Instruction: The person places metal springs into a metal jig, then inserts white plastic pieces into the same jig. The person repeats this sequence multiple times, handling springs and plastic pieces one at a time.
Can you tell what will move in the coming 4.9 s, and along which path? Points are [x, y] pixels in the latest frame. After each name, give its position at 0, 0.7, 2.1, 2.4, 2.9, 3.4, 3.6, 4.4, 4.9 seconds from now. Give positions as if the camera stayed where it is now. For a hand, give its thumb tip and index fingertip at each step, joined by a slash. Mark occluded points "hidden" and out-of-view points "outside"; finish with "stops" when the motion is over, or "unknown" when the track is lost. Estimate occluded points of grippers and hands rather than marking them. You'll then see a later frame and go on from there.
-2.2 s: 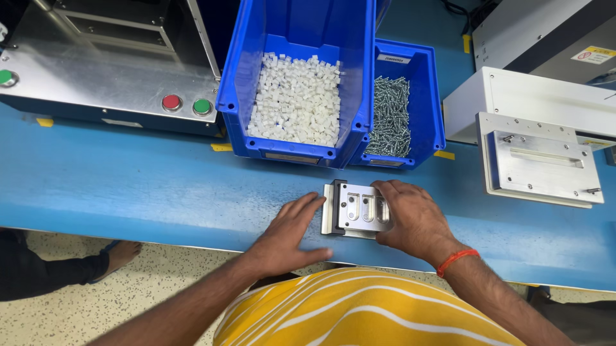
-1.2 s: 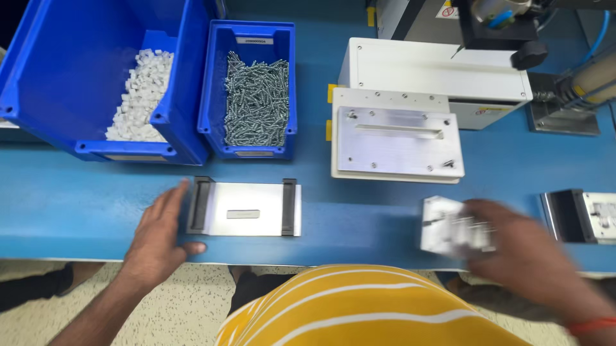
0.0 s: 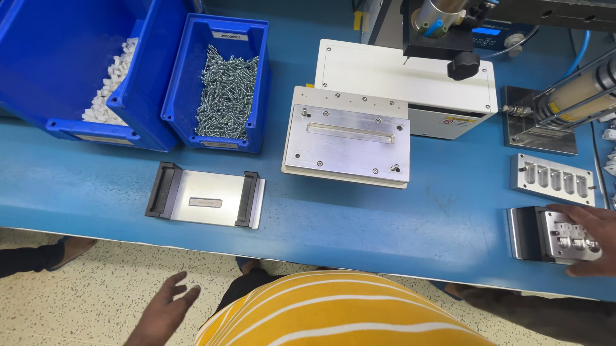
metal jig with five slots holding white parts: [574, 237] [541, 169] [329, 137] [326, 139] [337, 140] stops
left hand: [198, 286]/[182, 275] [199, 309]/[183, 298] [215, 303]/[201, 292] [212, 313]/[197, 303] [208, 318]/[192, 310] [210, 325]/[191, 315] [194, 312]/[177, 299] [179, 304]/[181, 317] [181, 265]/[174, 286]
right hand: [572, 266]/[553, 209] [506, 218]/[505, 135] [347, 166]/[334, 95] [345, 165]/[334, 96] [349, 156]/[357, 84] [484, 23]/[489, 6] outside [420, 196]/[440, 180] [378, 248]/[418, 209]

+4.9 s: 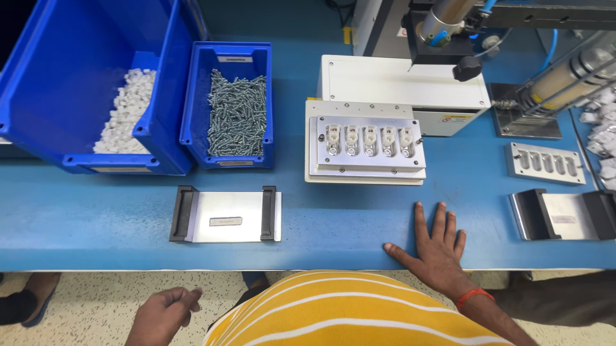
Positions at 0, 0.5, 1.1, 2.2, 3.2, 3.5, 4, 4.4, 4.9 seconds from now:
handful of metal springs: hidden hidden hidden [250, 124] [244, 122] [239, 122] [279, 190] [295, 193] [300, 202]
left hand: [196, 291]/[192, 312] [192, 309]/[187, 328] [212, 281]/[194, 302] [254, 132]/[255, 122] [239, 111]/[247, 104] [235, 114]/[242, 107] [273, 181]/[284, 173] [292, 186]/[307, 176] [296, 198]/[311, 190]
right hand: [388, 249]/[420, 207] [393, 249]/[423, 207] [392, 247]/[421, 204] [392, 249]/[421, 205] [392, 251]/[421, 207] [393, 251]/[422, 207] [393, 250]/[423, 205] [392, 249]/[421, 205] [329, 240]/[328, 222]

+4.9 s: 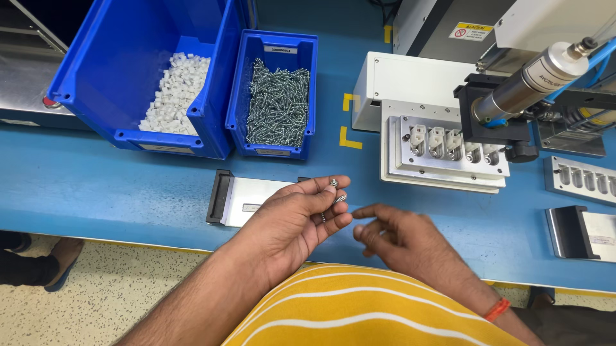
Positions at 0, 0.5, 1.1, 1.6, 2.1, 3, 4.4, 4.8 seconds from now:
handful of metal springs: [334, 194] [322, 193] [299, 186] [293, 188] [308, 186] [353, 202] [388, 188] [376, 177]
small metal spring: hidden [334, 198] [310, 196] [303, 200] [319, 200] [580, 126] [414, 183] [407, 176]
left hand: [332, 190]/[345, 184] [324, 191]/[332, 186] [300, 186]/[313, 180] [295, 189]/[309, 182] [311, 189]/[323, 182] [355, 203]/[364, 199] [409, 191]/[410, 189] [386, 171]/[398, 171]
right hand: [358, 235]/[356, 217] [337, 211]/[334, 197] [316, 208]/[316, 194] [309, 211]/[308, 198] [325, 211]/[325, 198] [585, 140]/[586, 140] [429, 193]/[417, 172] [423, 176]/[421, 157]

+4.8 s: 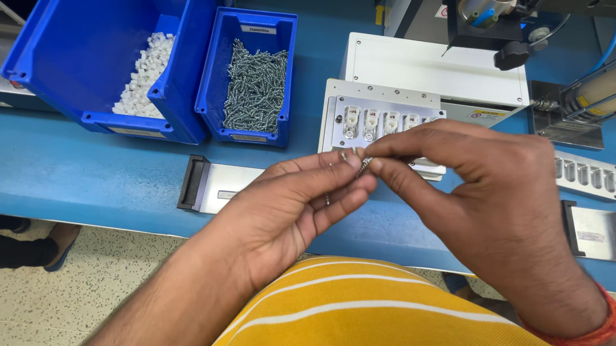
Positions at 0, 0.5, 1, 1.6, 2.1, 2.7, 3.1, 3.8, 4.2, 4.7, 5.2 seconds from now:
handful of metal springs: [340, 165] [319, 146] [320, 147] [345, 172] [307, 157] [342, 168] hidden hidden hidden hidden hidden
small metal spring: [365, 164] [432, 115] [421, 114] hidden hidden hidden hidden hidden hidden hidden hidden
small metal spring: hidden hidden hidden [361, 178] [404, 117] hidden hidden hidden hidden hidden hidden
small metal spring: hidden hidden hidden hidden hidden hidden [356, 172] [384, 106] [379, 118] hidden hidden
small metal spring: hidden hidden hidden hidden hidden hidden hidden [304, 180] [305, 178] [327, 172] [330, 172]
left hand: [348, 159]/[364, 159] [323, 149]/[341, 148] [325, 156]/[344, 153] [352, 178]/[365, 185] [308, 164]/[330, 167] [338, 170]/[353, 180] [350, 172]/[361, 187] [311, 179]/[320, 173] [303, 180]/[322, 177] [320, 180]/[329, 167] [322, 175]/[331, 161]
right hand: [381, 165]/[380, 145] [448, 120]/[455, 110] [421, 124]/[429, 107] [373, 179]/[367, 163] [417, 120]/[422, 112] [389, 157]/[386, 135] [366, 184]/[359, 170] [393, 108]/[401, 98] [386, 121]/[391, 110] [344, 182]/[340, 165] [341, 181]/[337, 166]

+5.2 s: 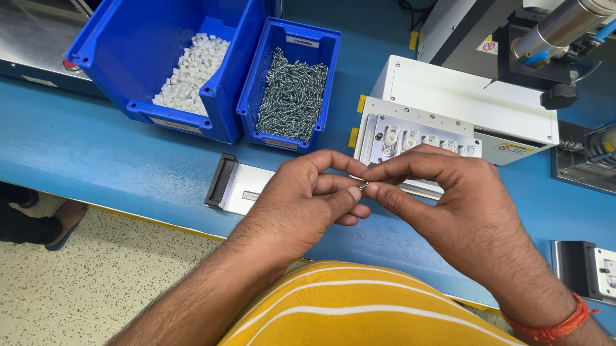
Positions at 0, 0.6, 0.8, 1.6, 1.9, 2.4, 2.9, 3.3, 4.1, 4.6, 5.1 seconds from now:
metal jig with five slots holding white parts: [426, 148] [426, 148] [426, 148] [426, 148] [426, 148] [426, 148] [431, 141] [280, 191] [268, 186] [261, 184] [261, 184]
small metal spring: [363, 186] [352, 175] [363, 160] [397, 127] [392, 135] hidden hidden hidden hidden hidden hidden
handful of white plastic pieces: hidden hidden hidden hidden hidden hidden hidden hidden hidden [226, 81] [202, 70]
left hand: [357, 189]/[365, 176] [343, 172]/[346, 158] [348, 154]/[356, 136] [286, 73]/[290, 56] [292, 65]/[295, 47] [264, 15]/outside [283, 82]/[255, 48] [156, 203]/[148, 188] [248, 118]/[246, 90] [227, 69]/[236, 71] [208, 53]/[223, 55]
right hand: [373, 197]/[370, 182] [369, 182]/[369, 173] [387, 158]/[373, 165] [407, 131]/[409, 124] [400, 134]/[404, 124] [425, 153]/[447, 116] [413, 179]/[424, 110] [284, 225]/[289, 159] [276, 216]/[286, 162] [306, 233]/[323, 198] [305, 213]/[310, 177]

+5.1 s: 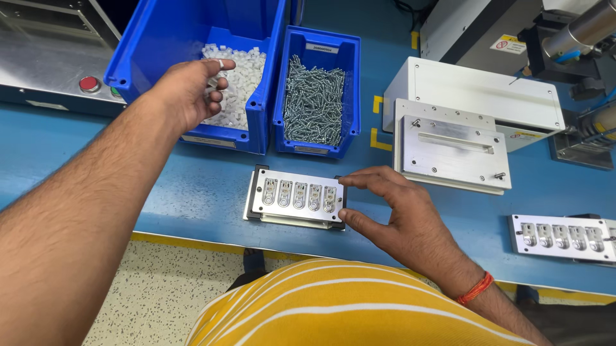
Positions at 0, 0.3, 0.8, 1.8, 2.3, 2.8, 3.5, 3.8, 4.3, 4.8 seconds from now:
handful of white plastic pieces: [212, 84] [204, 102] [225, 146] [265, 227] [259, 227] [263, 223] [284, 211] [280, 210] [267, 211] [262, 197]
small white plastic piece: hidden hidden hidden hidden hidden hidden [309, 180] [328, 182] [321, 189] [320, 189]
left hand: [218, 66]/[232, 67] [213, 78]/[232, 87] [322, 191]/[323, 204] [279, 203]/[293, 199] [276, 199]/[289, 198] [275, 183]/[296, 200] [296, 168]/[307, 189] [286, 193]/[302, 191] [268, 193]/[287, 183] [256, 179]/[279, 166]
right hand: [344, 219]/[342, 184] [339, 200]/[334, 178] [333, 205]/[325, 186] [344, 192]/[340, 188] [339, 192]/[337, 189] [338, 190]/[336, 190] [317, 189]/[312, 179] [332, 185]/[328, 180] [323, 188]/[326, 187] [324, 189]/[327, 186]

